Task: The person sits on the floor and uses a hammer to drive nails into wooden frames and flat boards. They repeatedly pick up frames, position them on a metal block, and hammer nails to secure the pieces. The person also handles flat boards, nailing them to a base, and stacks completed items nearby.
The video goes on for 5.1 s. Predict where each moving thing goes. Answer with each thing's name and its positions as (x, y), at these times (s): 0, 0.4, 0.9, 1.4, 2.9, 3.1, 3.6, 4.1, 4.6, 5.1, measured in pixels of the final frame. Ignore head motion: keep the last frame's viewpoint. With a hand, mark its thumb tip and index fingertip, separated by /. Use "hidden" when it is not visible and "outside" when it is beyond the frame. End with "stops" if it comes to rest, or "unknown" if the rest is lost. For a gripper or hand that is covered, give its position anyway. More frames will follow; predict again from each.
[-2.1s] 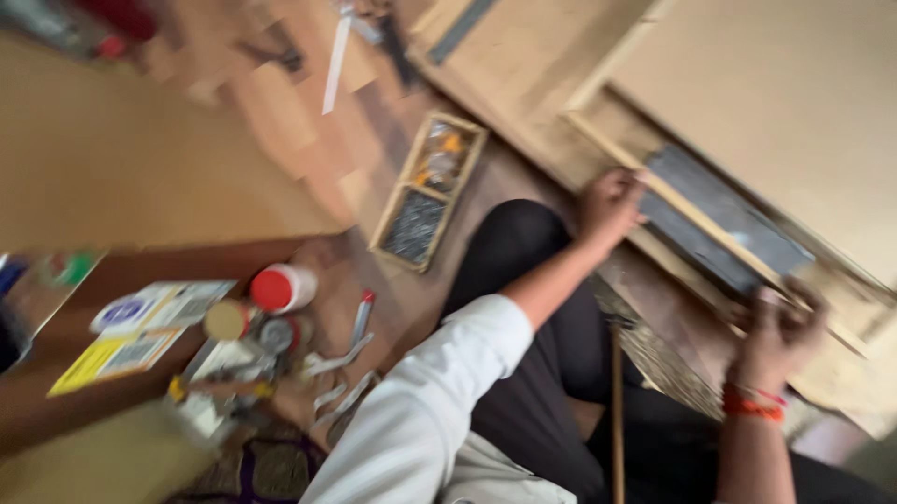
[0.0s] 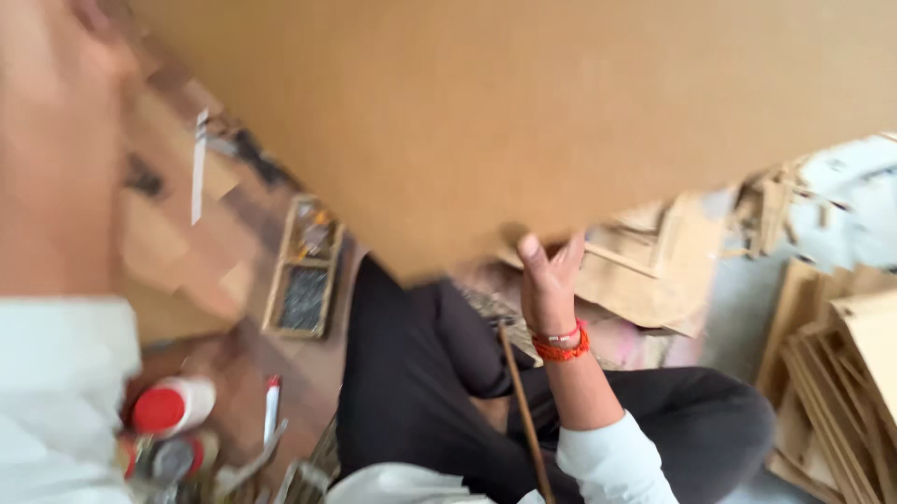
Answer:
tan fibreboard sheet: (491, 98) (739, 154) (561, 124) (549, 175) (516, 190) (499, 187) (479, 186) (496, 183) (468, 170) (461, 169)
left hand: outside (380, 117)/(381, 107) (374, 118)/(377, 111) (408, 188)/(409, 165) (363, 167)/(361, 160) (357, 161)/(342, 148) (351, 158)/(339, 149) (344, 178)/(332, 149) (305, 314)/(305, 306) (296, 303)/(299, 300)
right hand: (525, 235)/(568, 181) (790, 175)/(822, 171) (564, 212)/(547, 180) (643, 285)/(655, 262) (629, 272)/(625, 263) (623, 267)/(621, 259) (588, 262)/(591, 257) (599, 267)/(599, 264) (575, 246)/(575, 243) (571, 255)/(572, 244)

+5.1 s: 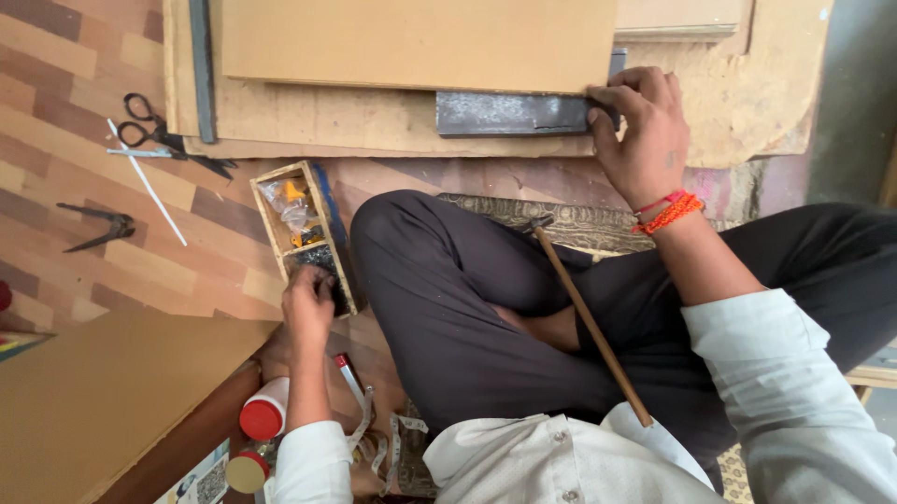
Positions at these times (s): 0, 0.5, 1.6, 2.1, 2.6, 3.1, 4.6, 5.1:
tan fibreboard sheet: (421, 42) (422, 43) (409, 41) (408, 43) (407, 40) (412, 42) (437, 13) (650, 9)
wooden-handled hammer: (589, 319) (589, 319) (638, 167) (649, 151) (634, 158) (690, 129) (655, 171) (603, 164)
left hand: (323, 281)/(323, 277) (335, 210)/(328, 199) (568, 96)/(563, 86) (560, 92)/(554, 84) (567, 95)/(562, 88) (555, 87)/(547, 82) (246, 56)/(238, 52) (450, 91)/(442, 85)
right hand: (600, 113)/(598, 98) (595, 121)/(595, 99) (645, 249)/(659, 200) (650, 243)/(673, 203) (645, 241)/(658, 194) (676, 228)/(696, 193) (653, 246)/(670, 191) (618, 245)/(633, 190)

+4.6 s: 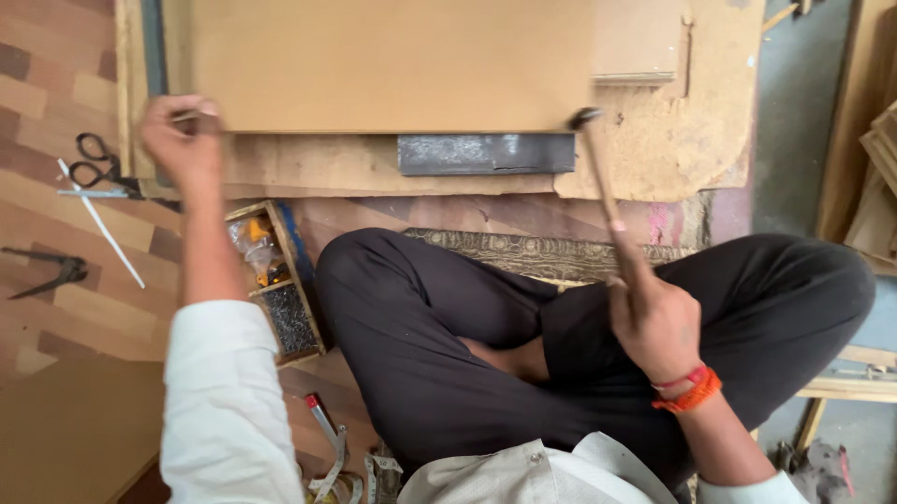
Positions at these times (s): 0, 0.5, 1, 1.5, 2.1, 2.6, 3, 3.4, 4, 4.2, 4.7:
tan fibreboard sheet: (395, 63) (594, 61) (595, 66) (592, 65) (597, 65) (560, 59) (522, 74) (515, 90) stops
wooden-handled hammer: (610, 207) (562, 202) (510, 194) (510, 192) (510, 197) (747, 134) (684, 145) (649, 149) (629, 162) (610, 171) (542, 210)
left hand: (206, 97)/(197, 94) (412, 132)/(405, 126) (442, 142)/(431, 139) (415, 140)/(413, 114) (413, 138)/(401, 109) (409, 129)/(390, 108) (345, 147)/(323, 129) (300, 318)/(293, 306) (291, 313)/(289, 312) (282, 264)/(276, 253) (449, 135)/(439, 132)
right hand: (613, 278)/(625, 226) (579, 278)/(590, 227) (558, 259)/(549, 218) (564, 262)/(552, 226) (563, 262)/(547, 221) (712, 227)/(745, 176) (671, 240)/(699, 191) (652, 241)/(673, 195) (639, 245)/(654, 204) (627, 249)/(641, 208) (577, 283)/(573, 239)

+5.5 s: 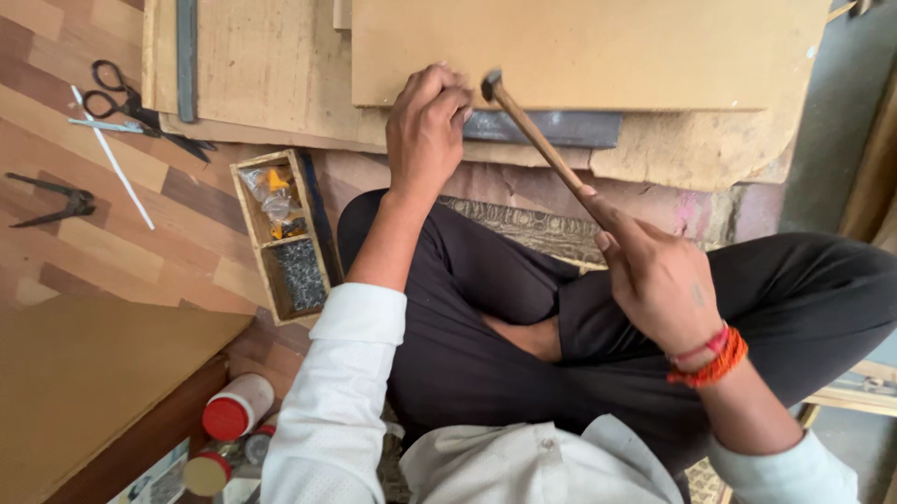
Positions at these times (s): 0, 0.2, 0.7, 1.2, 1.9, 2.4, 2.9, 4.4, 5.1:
tan fibreboard sheet: (561, 53) (561, 57) (561, 36) (551, 36) (525, 43) (520, 49) (518, 48) (461, 34) (461, 34)
wooden-handled hammer: (561, 168) (566, 153) (582, 181) (793, 169) (581, 179) (573, 173) (637, 161) (686, 165) (619, 173)
left hand: (464, 110)/(461, 106) (470, 107)/(458, 112) (437, 139)/(428, 133) (313, 273)/(308, 265) (454, 133)/(459, 117) (517, 108)/(509, 94) (495, 105)/(494, 106) (304, 283)/(301, 277) (355, 172)/(345, 157)
right hand: (603, 241)/(591, 196) (598, 241)/(590, 193) (614, 264)/(614, 222) (785, 239)/(808, 189) (602, 261)/(610, 216) (610, 262)/(607, 217) (645, 252)/(662, 222) (696, 253)/(704, 204) (635, 258)/(642, 212)

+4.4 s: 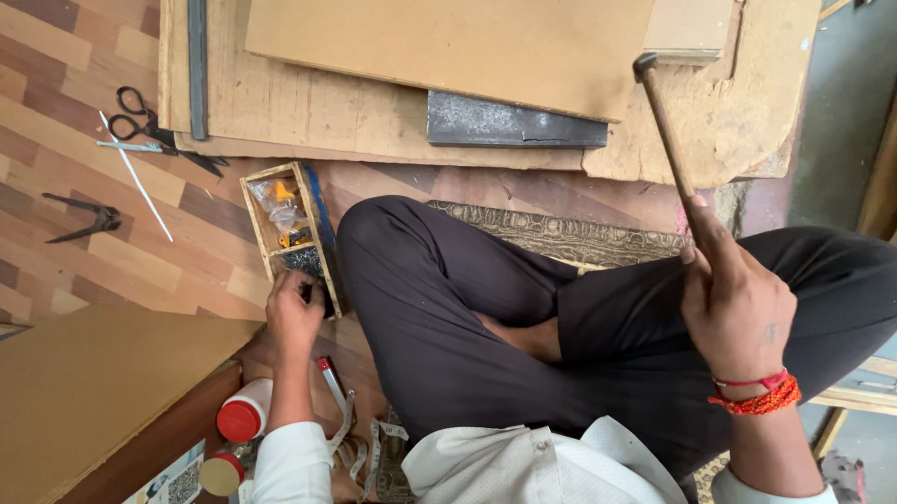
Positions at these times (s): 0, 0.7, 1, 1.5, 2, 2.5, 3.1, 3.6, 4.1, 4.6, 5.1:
tan fibreboard sheet: (448, 46) (448, 46) (448, 46) (440, 48) (440, 41) (443, 27) outside outside (348, 4) outside outside
wooden-handled hammer: (676, 161) (610, 172) (608, 176) (575, 167) (618, 160) (580, 179) (558, 337) (570, 341) stops
left hand: (313, 290)/(310, 284) (354, 181)/(344, 167) (500, 93)/(502, 89) (525, 106)/(510, 94) (497, 91)/(509, 61) (495, 96)/(505, 62) outside unknown
right hand: (692, 250)/(696, 199) (630, 257)/(634, 210) (628, 260)/(633, 212) (614, 257)/(609, 213) (635, 245)/(647, 216) (600, 265)/(602, 218) (564, 348)/(564, 309) outside (643, 191)/(628, 174) (596, 42)/(593, 54) (587, 132)/(593, 113)

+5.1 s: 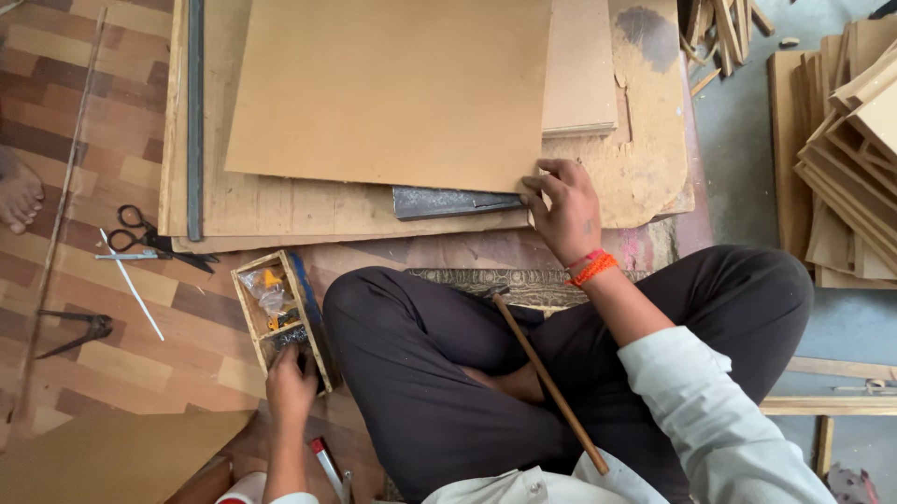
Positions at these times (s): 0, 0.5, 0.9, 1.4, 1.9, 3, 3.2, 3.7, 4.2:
tan fibreboard sheet: (392, 87) (369, 99) (365, 105) (364, 122) (356, 140) (360, 140) (355, 135) (360, 129) (365, 70)
wooden-handled hammer: (548, 381) (548, 381) (548, 381) (548, 381) (551, 293) (560, 220) (549, 238) (539, 247) (544, 250)
left hand: (306, 357)/(301, 351) (278, 348)/(278, 347) (370, 224)/(367, 222) (473, 169)/(472, 164) (485, 189)/(480, 182) (461, 182)/(478, 156) (464, 182)/(483, 154) (456, 182)/(474, 148) (252, 159)/(200, 133)
right hand: (528, 195)/(529, 179) (502, 189)/(508, 177) (498, 189)/(501, 182) (515, 246)/(510, 240) (573, 366)/(578, 306) (585, 301)/(588, 267) (585, 312)/(572, 271) (573, 319)/(561, 272) (567, 320)/(563, 273)

